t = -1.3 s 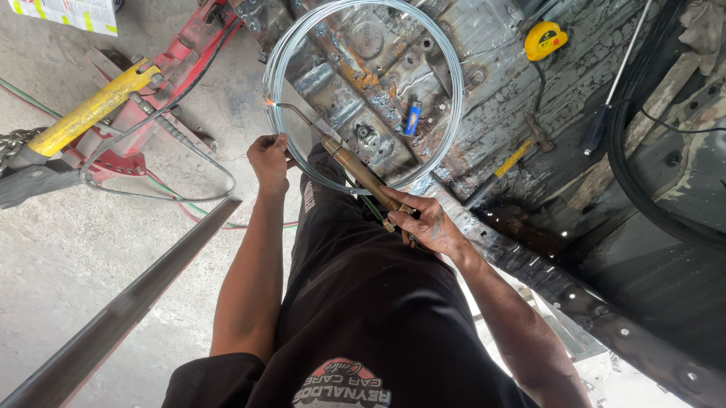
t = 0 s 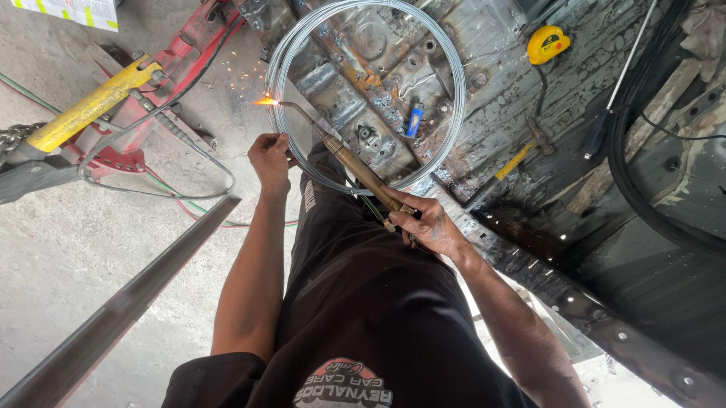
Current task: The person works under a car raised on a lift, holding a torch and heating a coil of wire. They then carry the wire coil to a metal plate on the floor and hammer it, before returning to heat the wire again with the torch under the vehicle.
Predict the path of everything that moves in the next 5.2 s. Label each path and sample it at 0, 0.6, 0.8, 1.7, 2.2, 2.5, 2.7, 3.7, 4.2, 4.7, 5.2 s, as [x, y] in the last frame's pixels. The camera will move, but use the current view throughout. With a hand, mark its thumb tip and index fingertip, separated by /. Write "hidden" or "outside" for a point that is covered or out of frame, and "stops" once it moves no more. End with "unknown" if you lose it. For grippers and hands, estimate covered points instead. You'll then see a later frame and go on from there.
left hand: [287, 118]/[288, 125] [287, 119]/[288, 123] [287, 116]/[287, 123] [287, 111]/[287, 123] [287, 112]/[287, 123] [287, 113]/[287, 124] [286, 113]/[287, 124] [281, 122]/[280, 125] [283, 126]/[284, 133] [296, 138]/[293, 131] [298, 122]/[295, 120]
right hand: [390, 217]/[383, 189] [391, 217]/[385, 189] [392, 216]/[386, 188] [389, 216]/[383, 189] [388, 216]/[382, 189] [389, 217]/[383, 189] [389, 217]/[383, 191] [401, 221]/[395, 192] [398, 228]/[395, 199] [394, 245]/[396, 210] [389, 253]/[392, 219]

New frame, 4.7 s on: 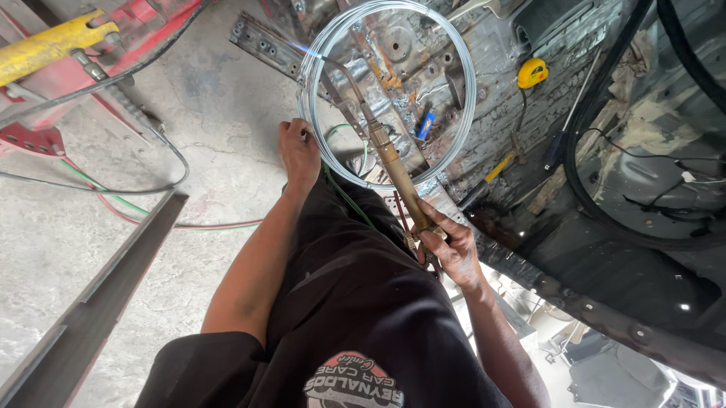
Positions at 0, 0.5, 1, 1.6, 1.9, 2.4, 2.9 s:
brass gas torch: [396, 170] [387, 177] [395, 171] [385, 168] [378, 163] stops
left hand: [310, 129]/[308, 122] [317, 113]/[306, 110] [309, 117]/[314, 127] [313, 121]/[315, 135] stops
right hand: [423, 237]/[421, 205] [418, 244]/[417, 213] [432, 241]/[430, 208] [421, 232]/[419, 196] [412, 222]/[410, 189] stops

